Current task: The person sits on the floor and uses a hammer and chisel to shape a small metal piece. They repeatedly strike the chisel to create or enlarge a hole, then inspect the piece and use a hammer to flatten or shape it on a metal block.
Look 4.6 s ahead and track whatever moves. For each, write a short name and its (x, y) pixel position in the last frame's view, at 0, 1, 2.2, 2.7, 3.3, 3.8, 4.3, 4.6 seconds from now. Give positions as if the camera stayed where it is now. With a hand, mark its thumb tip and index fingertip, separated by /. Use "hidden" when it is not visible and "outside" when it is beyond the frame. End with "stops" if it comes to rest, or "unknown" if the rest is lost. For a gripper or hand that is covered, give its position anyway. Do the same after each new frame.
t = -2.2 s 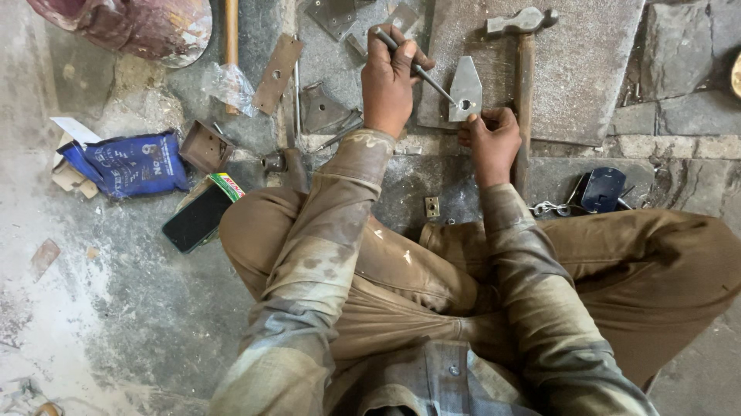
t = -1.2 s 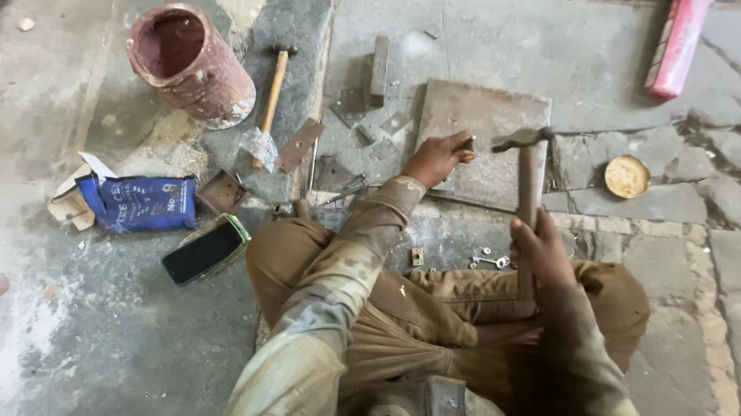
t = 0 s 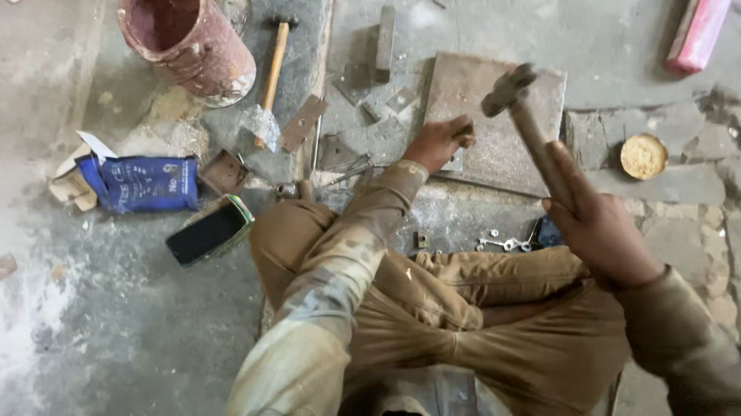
ball-peen hammer with dark wooden handle: (544, 156) (459, 279) (459, 279) (459, 279) (459, 279) (459, 279) (494, 271) (698, 133)
long thin steel chisel: (463, 129) (476, 135) (423, 90) (431, 100) (434, 104) (473, 115) stops
tapered metal plate with hole: (453, 163) (490, 146) (444, 152) (446, 149) (448, 149) (463, 148) stops
left hand: (476, 130)/(471, 125) (473, 147)/(480, 139) (421, 73)/(420, 75) (431, 86)/(432, 89) (436, 91)/(436, 95) (460, 118)/(471, 112) (477, 124)/(480, 117) (483, 122)/(480, 113)
right hand: (555, 199)/(568, 133) (522, 186)/(520, 160) (454, 153)/(456, 147) (456, 154)/(459, 150) (456, 153)/(459, 148) (475, 214)/(473, 205) (482, 272)/(482, 256) (606, 224)/(628, 191)

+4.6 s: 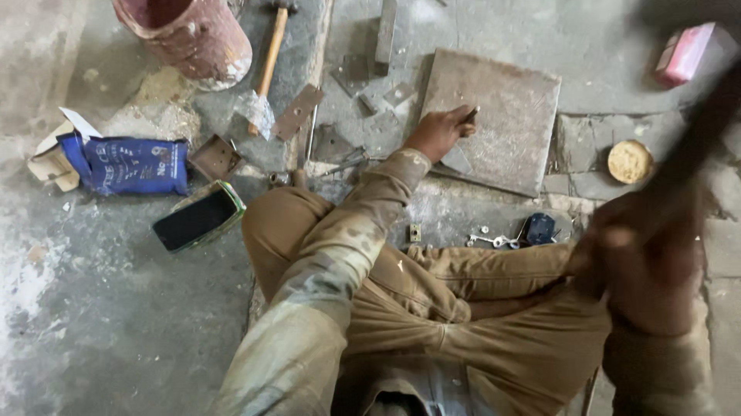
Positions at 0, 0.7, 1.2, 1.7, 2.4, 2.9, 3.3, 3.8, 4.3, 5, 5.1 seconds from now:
ball-peen hammer with dark wooden handle: (683, 150) (579, 128) (604, 115) (641, 132) (456, 271) (459, 263) (466, 272) (459, 276) (460, 278) (456, 267) (465, 261)
long thin steel chisel: (468, 118) (467, 112) (461, 114) (459, 120) (482, 103) (454, 142) (435, 169) (414, 198) stops
tapered metal plate with hole: (455, 161) (455, 161) (455, 161) (455, 161) (455, 161) (466, 123) (458, 123) (448, 122) (438, 121) stops
left hand: (474, 128)/(472, 118) (468, 118)/(474, 116) (465, 121)/(472, 116) (460, 127)/(466, 119) (476, 102)/(476, 100) (470, 151)/(479, 144) (497, 140)/(494, 130) (466, 120)/(467, 120) (398, 126)/(419, 120) (431, 104)/(428, 99) (436, 110)/(433, 104)
right hand: (597, 235)/(617, 203) (564, 209)/(612, 147) (578, 187)/(619, 125) (551, 199)/(582, 136) (459, 269)/(462, 244) (469, 265)/(475, 243) (472, 268)/(474, 246) (464, 274)/(466, 249) (464, 271)/(466, 247) (455, 267)/(456, 249) (461, 264)/(469, 241)

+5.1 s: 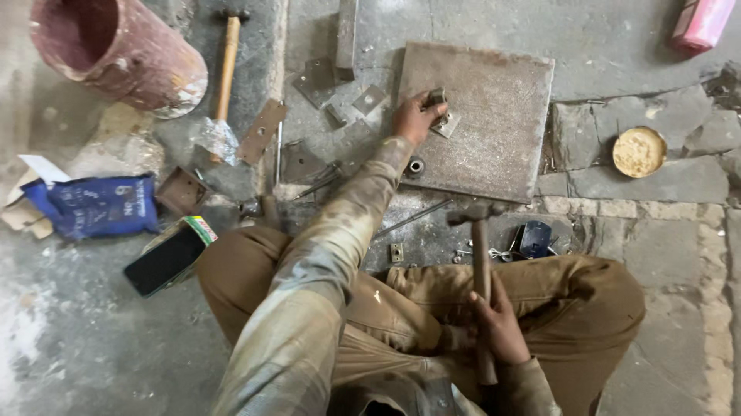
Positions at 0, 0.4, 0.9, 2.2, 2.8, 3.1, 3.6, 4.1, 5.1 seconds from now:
ball-peen hammer with dark wooden handle: (482, 281) (579, 178) (517, 159) (559, 222) (558, 221) (567, 191) (544, 166) (550, 157) (530, 141)
short tapered steel punch: (437, 99) (435, 117) (431, 105) (453, 254) stops
small round-headed steel punch: hidden hidden hidden hidden (382, 116) (445, 118) (447, 122) (453, 126) (458, 112)
left hand: (443, 107)/(440, 98) (447, 128)/(446, 118) (446, 118)/(446, 111) (447, 191)/(446, 192) (389, 130)/(383, 126) (448, 124)/(445, 118) (449, 126)/(446, 115) (451, 130)/(450, 123) (455, 118)/(453, 110)
right hand: (473, 294)/(484, 263) (529, 245)/(583, 199) (499, 205)/(535, 160) (500, 221)/(501, 217) (498, 220)/(502, 214) (511, 220)/(526, 205) (514, 211)/(536, 185) (504, 202)/(535, 166) (496, 184)/(532, 146)

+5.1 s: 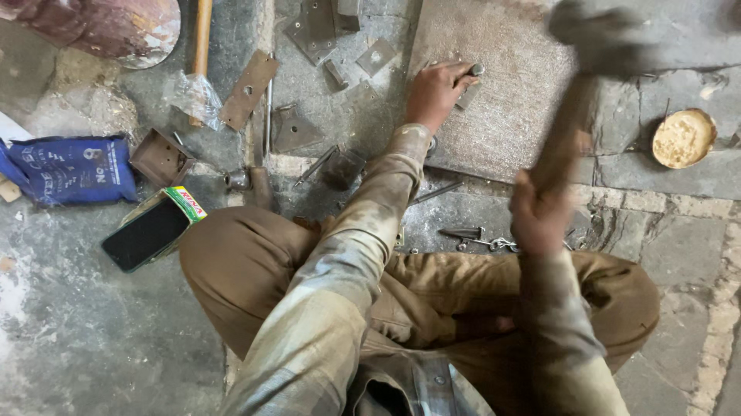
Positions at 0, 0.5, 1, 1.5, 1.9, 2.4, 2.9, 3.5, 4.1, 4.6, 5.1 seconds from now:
ball-peen hammer with dark wooden handle: (567, 121) (541, 198) (555, 153) (507, 131) (508, 121) (502, 139) (517, 129) (536, 161) (518, 111) (557, 104) (552, 128)
left hand: (471, 79)/(469, 68) (423, 99)/(419, 89) (452, 92)/(456, 78) (454, 91)/(448, 93) (456, 91)/(452, 85) (457, 92)/(461, 78) (459, 92)/(460, 79) (466, 92)/(465, 85) (456, 97)/(453, 100) (461, 94)/(461, 92) (460, 96)/(461, 96)
right hand: (517, 168)/(570, 129) (496, 197)/(502, 195) (524, 196)/(577, 147) (508, 157)/(523, 115) (503, 157)/(528, 109) (524, 168)/(543, 132) (510, 176)/(531, 136) (511, 206)/(550, 168) (509, 162)/(535, 115) (530, 164)/(574, 118) (523, 178)/(547, 135)

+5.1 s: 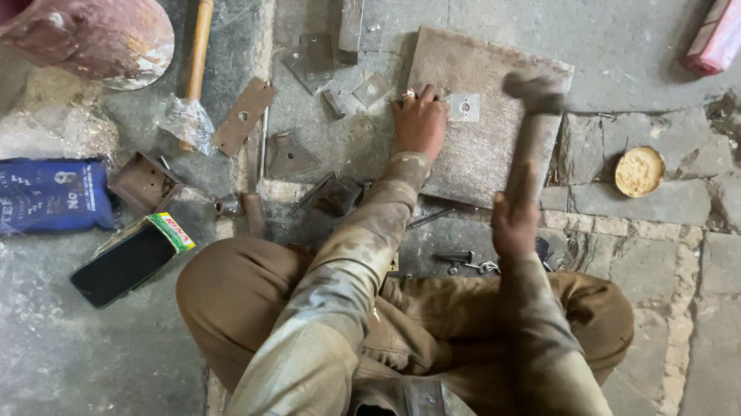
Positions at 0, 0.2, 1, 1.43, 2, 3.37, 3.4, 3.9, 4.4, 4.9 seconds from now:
ball-peen hammer with dark wooden handle: (528, 150) (502, 143) (488, 145) (488, 141) (534, 207) stops
tapered metal plate with hole: (461, 107) (460, 108) (458, 112) (457, 107) (463, 145) (465, 242) (462, 240) (492, 257) (475, 229) (472, 225)
small brass keyhole plate: (394, 261) (394, 261) (394, 261) (394, 261) (394, 261) (477, 271) (475, 271) (467, 262) (460, 255) (455, 253)
left hand: (444, 118)/(445, 118) (444, 116)/(444, 118) (443, 123)/(439, 124) (441, 117)/(437, 120) (460, 131)/(464, 127) (463, 253)/(463, 243) (463, 255)/(463, 245) (478, 267)/(476, 243) (272, 189)/(276, 172) (204, 151)/(204, 148)
right hand: (502, 195)/(525, 157) (492, 192)/(511, 158) (489, 178)/(508, 140) (481, 184)/(497, 148) (513, 209)/(538, 178) (473, 257)/(466, 243) (472, 258)/(466, 243) (494, 282)/(494, 268) (480, 241)/(478, 230) (475, 235)/(474, 230)

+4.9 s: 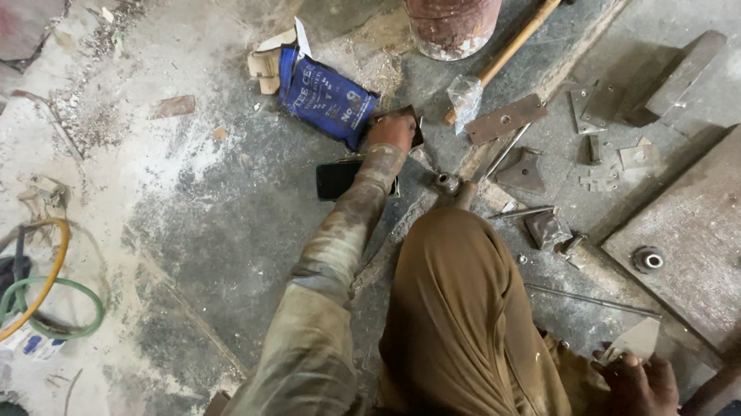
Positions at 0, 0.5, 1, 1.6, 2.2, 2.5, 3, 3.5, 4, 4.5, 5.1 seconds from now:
tapered metal plate with hole: (632, 342) (632, 339) (632, 342) (675, 380) (672, 372) (665, 363) (650, 355) (648, 353) (638, 348) (655, 359) (664, 362)
small brass keyhole plate: (617, 358) (614, 351) (639, 366) outside (684, 412) (674, 402) (659, 394) (661, 392) (649, 386) (664, 395) (674, 399)
left hand: (411, 131)/(411, 129) (403, 119)/(401, 118) (453, 117)/(453, 114) (658, 379)/(653, 371) (647, 381)/(637, 375) (635, 367)/(620, 354) (622, 361)/(604, 352) (625, 356)/(607, 351) (616, 360)/(597, 348) (630, 363)/(617, 345) (635, 365)/(636, 359)
right hand: (634, 355)/(629, 348) (630, 351)/(626, 349) (623, 366)/(638, 341) (650, 393)/(679, 379) (638, 384)/(677, 376) (638, 384)/(675, 373) (631, 380)/(662, 360) (625, 373)/(658, 356) (619, 371)/(642, 352) (636, 379)/(662, 362) (636, 379)/(664, 363)

